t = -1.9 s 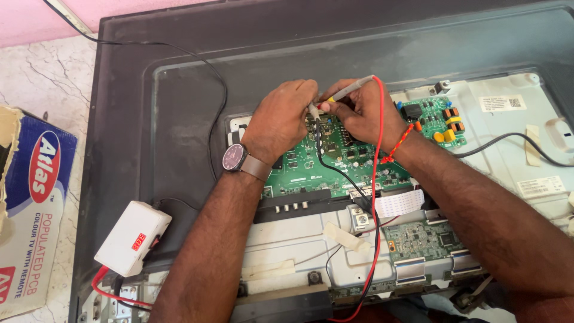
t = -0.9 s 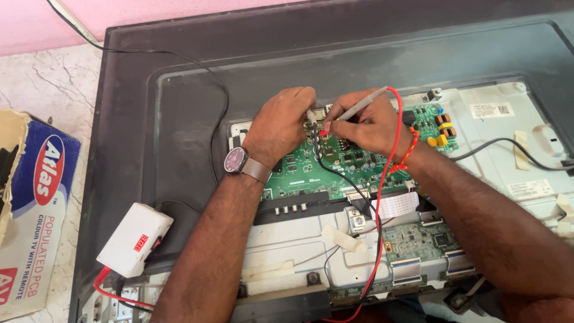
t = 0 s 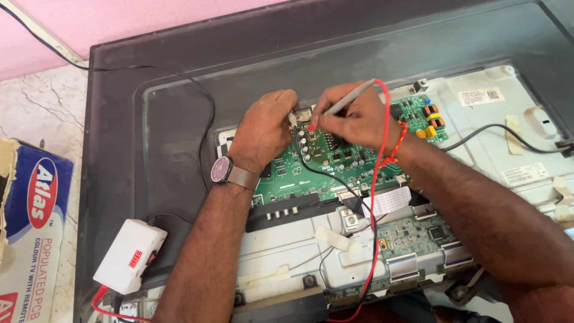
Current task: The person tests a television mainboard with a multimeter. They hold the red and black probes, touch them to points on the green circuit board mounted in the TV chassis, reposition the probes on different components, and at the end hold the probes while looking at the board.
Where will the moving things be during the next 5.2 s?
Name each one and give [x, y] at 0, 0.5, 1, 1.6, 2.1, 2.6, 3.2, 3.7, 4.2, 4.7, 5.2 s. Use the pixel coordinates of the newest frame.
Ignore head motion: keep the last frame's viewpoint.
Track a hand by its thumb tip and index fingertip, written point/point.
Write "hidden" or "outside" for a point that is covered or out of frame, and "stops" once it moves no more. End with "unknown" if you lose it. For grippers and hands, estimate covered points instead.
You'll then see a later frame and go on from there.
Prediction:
red test probe: [345, 100] [333, 101] [333, 99] [331, 100] [331, 100] [325, 100] [334, 97] [334, 97] stops
right hand: [318, 120]/[315, 121] [312, 111]/[309, 113] [312, 111]/[309, 112] [310, 112]/[309, 114] [312, 113]/[308, 114] [310, 111]/[310, 111] [315, 109]/[312, 111] [316, 109]/[311, 110] [312, 111]/[309, 113] stops

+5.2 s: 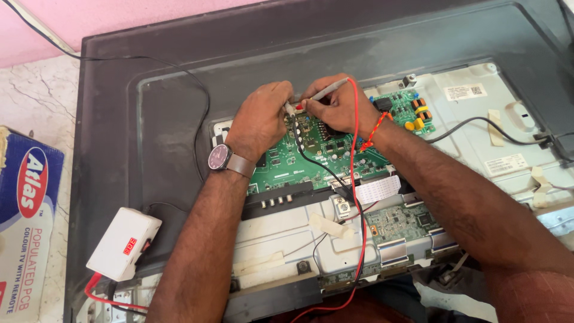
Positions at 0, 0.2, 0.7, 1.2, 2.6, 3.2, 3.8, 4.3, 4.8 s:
red test probe: [324, 92] [324, 93] [326, 92] [327, 91] [336, 86] [334, 88] [328, 92] stops
black test probe: [290, 109] [289, 109] [289, 108] [290, 108] [306, 100] [298, 104] [292, 108] [282, 108] [286, 111]
left hand: [284, 105]/[286, 101] [281, 105]/[286, 101] [281, 105]/[286, 99] [283, 105]/[285, 100] [299, 103]/[299, 78] [291, 106]/[287, 97] [284, 108]/[286, 100] [285, 103]/[282, 98] [285, 107]/[285, 103]
right hand: [304, 105]/[303, 107] [305, 105]/[304, 107] [305, 105]/[304, 106] [306, 104]/[305, 106] [316, 99]/[317, 99] [311, 103]/[307, 103] [308, 104]/[306, 104] stops

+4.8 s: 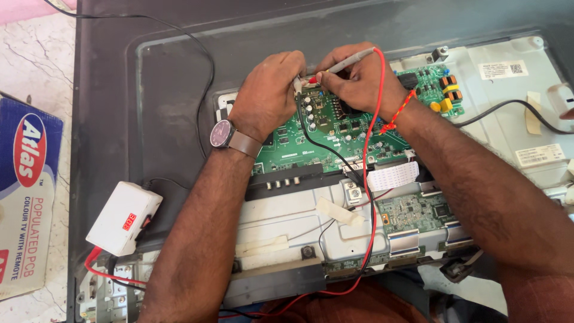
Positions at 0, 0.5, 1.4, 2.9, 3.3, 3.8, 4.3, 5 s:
red test probe: [342, 65] [345, 62] [345, 61] [354, 57] [351, 59] [345, 63] stops
black test probe: [297, 84] [299, 85] [302, 87] [329, 81] [313, 83] [302, 81] stops
left hand: [297, 80]/[297, 75] [299, 79]/[297, 75] [297, 79]/[297, 74] [311, 76]/[320, 64] [314, 80]/[305, 69] [300, 79]/[296, 69] stops

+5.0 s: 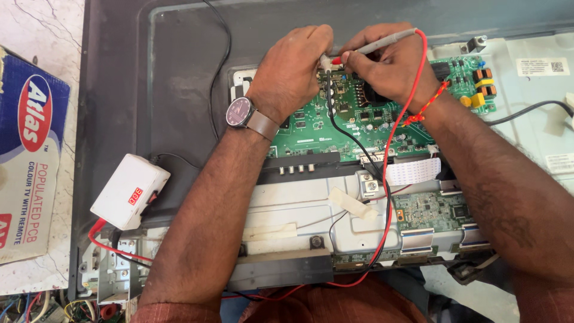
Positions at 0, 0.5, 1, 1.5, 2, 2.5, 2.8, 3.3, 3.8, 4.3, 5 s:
red test probe: [375, 46] [373, 47] [370, 48] [369, 48] [368, 49] [369, 49] [368, 48] [367, 49] [368, 46] [375, 49] outside
black test probe: [326, 62] [323, 64] [325, 65] [326, 64] [322, 62] [322, 61] [322, 61] [321, 61] [322, 63] [306, 55] outside
left hand: [319, 58]/[319, 50] [318, 58]/[319, 49] [318, 59]/[320, 49] [319, 61]/[322, 50] [325, 58]/[320, 49] [327, 56]/[320, 50] [328, 56]/[320, 50] [320, 57]/[319, 51] [319, 60]/[321, 50] [309, 46]/[314, 38] [311, 295]/[317, 290]
right hand: [348, 56]/[344, 58] [347, 58]/[344, 59] [344, 59]/[342, 60] [342, 62]/[340, 60] [342, 62]/[339, 61] [342, 62]/[339, 61] [342, 63]/[341, 61] [342, 63]/[339, 61] [342, 62]/[339, 61] [353, 58]/[345, 54] outside

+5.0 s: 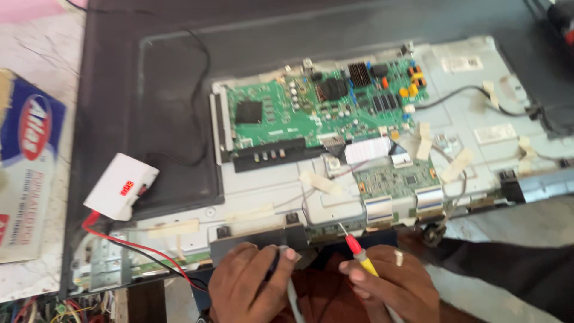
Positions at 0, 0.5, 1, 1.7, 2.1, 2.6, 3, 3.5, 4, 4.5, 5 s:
red test probe: [368, 266] [373, 282] [380, 272] [374, 268] [365, 265] [355, 256] [356, 264] [358, 262] [358, 252] [358, 254] [359, 263]
black test probe: [288, 280] [350, 257] [337, 258] [306, 258] [296, 259] [292, 254] [286, 251] [290, 249] [299, 238] [298, 235] [297, 241]
left hand: [288, 258]/[291, 246] [338, 293]/[354, 262] [318, 264]/[311, 230] [292, 261]/[292, 248] [288, 269]/[285, 246] [287, 260]/[289, 238] [264, 247]/[288, 248] [267, 246]/[295, 239] [279, 241]/[297, 235] stops
right hand: [359, 272]/[358, 263] [334, 312]/[358, 283] [342, 285]/[368, 271] [336, 270]/[357, 265] [327, 272]/[345, 265] [320, 265]/[337, 256] [323, 270]/[337, 264] [323, 269]/[338, 259] [332, 258]/[341, 250] [328, 257]/[341, 249] [320, 263]/[340, 258]

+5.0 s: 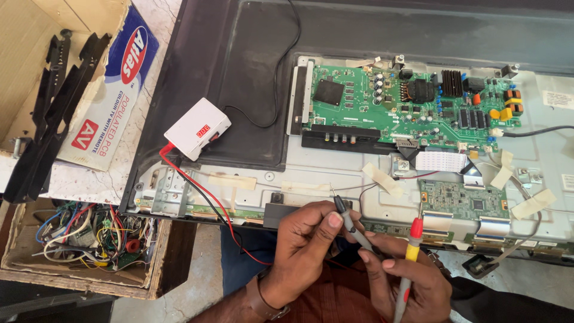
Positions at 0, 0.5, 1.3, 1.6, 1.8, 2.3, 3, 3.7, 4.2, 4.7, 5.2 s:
red test probe: [409, 267] [411, 270] [406, 270] [407, 271] [404, 270] [409, 269] [458, 241] [454, 234] [443, 239] [443, 257] [464, 270]
black test probe: [351, 227] [349, 228] [349, 231] [349, 228] [349, 231] [337, 224] [321, 208] [328, 209] [332, 211] [336, 216] [335, 215]
left hand: [338, 218]/[355, 220] [351, 247]/[353, 210] [355, 239]/[344, 223] [363, 246]/[362, 219] [363, 243]/[364, 229] [345, 225]/[343, 213] [326, 205]/[327, 185] [336, 209]/[339, 191] [341, 211]/[343, 192] stops
right hand: [364, 256]/[391, 256] [366, 256]/[394, 258] [363, 252]/[388, 258] [362, 256]/[389, 261] [361, 256]/[387, 259] [366, 256]/[392, 258] [470, 250]/[467, 216] [453, 235]/[456, 204] [433, 230]/[440, 217] [427, 241]/[442, 236] [451, 248]/[468, 243]

